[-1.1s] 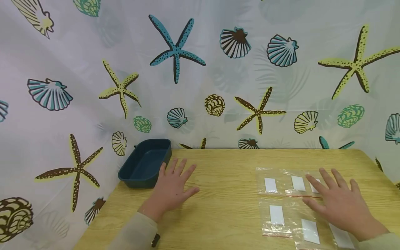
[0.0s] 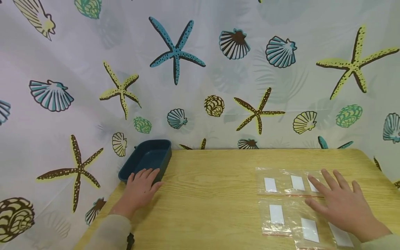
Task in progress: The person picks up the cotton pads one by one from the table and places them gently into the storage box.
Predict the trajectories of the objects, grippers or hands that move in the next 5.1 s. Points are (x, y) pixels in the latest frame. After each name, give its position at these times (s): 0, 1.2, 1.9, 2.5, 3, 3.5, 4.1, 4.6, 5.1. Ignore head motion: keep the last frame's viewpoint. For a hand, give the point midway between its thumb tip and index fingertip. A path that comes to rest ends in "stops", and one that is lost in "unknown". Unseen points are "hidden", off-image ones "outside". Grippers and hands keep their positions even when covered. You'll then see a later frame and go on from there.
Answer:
dark blue storage box: (146, 162) (146, 163) (151, 165) (158, 167) (172, 171) (184, 175) (200, 180) (215, 184) (231, 189)
left hand: (155, 171) (146, 177) (155, 176) (163, 182) (175, 188) (186, 193) (202, 201) (216, 207) (231, 213)

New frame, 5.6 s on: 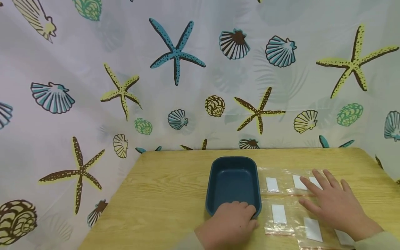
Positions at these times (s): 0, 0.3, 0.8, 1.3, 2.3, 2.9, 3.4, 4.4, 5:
cotton pad in clear zip bag: (316, 183) (316, 183) (316, 183) (316, 183) (316, 183) (316, 183) (316, 182) (320, 180) (302, 173)
left hand: (239, 210) (219, 183) (201, 173) stops

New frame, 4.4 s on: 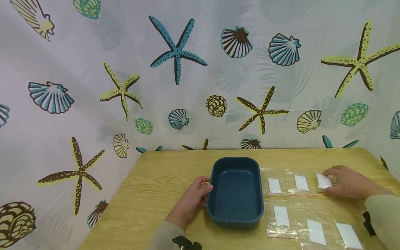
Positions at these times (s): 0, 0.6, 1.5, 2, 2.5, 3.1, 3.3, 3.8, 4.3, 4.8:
cotton pad in clear zip bag: (324, 181) (305, 175) (266, 180) (250, 183) (236, 186) (237, 203) stops
right hand: (299, 178) (281, 172) (249, 176) (234, 179) (222, 181) (224, 181) (227, 179) (242, 174) (260, 169) (277, 170)

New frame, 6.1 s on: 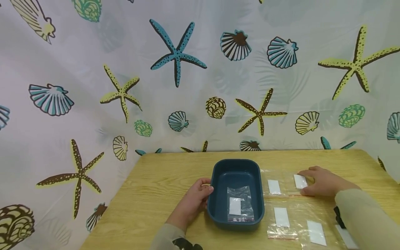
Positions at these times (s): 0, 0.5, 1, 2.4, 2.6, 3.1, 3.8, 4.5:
cotton pad in clear zip bag: (301, 181) (301, 182) (303, 180) (269, 176) (263, 178) (250, 184) (242, 201) (242, 201)
right hand: (279, 176) (279, 178) (281, 176) (250, 173) (246, 175) (235, 181) (227, 183) (235, 179)

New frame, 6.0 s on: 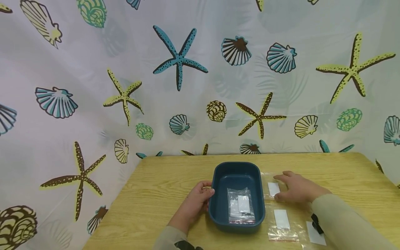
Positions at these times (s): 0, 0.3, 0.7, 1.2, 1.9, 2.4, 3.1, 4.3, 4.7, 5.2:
cotton pad in clear zip bag: (274, 189) (274, 189) (274, 189) (274, 188) (278, 186) (278, 177) (263, 180) (243, 202) stops
right hand: (256, 181) (255, 183) (256, 184) (256, 184) (259, 183) (259, 176) (247, 177) (232, 185) (233, 184) (239, 182)

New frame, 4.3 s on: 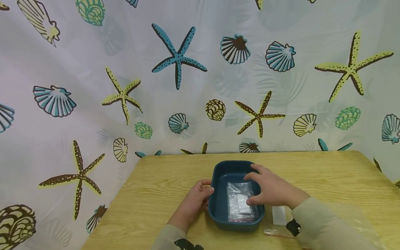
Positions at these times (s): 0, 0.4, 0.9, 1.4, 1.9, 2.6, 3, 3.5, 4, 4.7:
cotton pad in clear zip bag: (279, 216) (279, 216) (279, 216) (279, 216) (279, 216) (279, 216) (279, 215) (279, 216) (279, 214) (283, 193)
right hand: (231, 184) (232, 183) (238, 181) (249, 186) (257, 195) (260, 207) (260, 207) (259, 209) (260, 206) (264, 188)

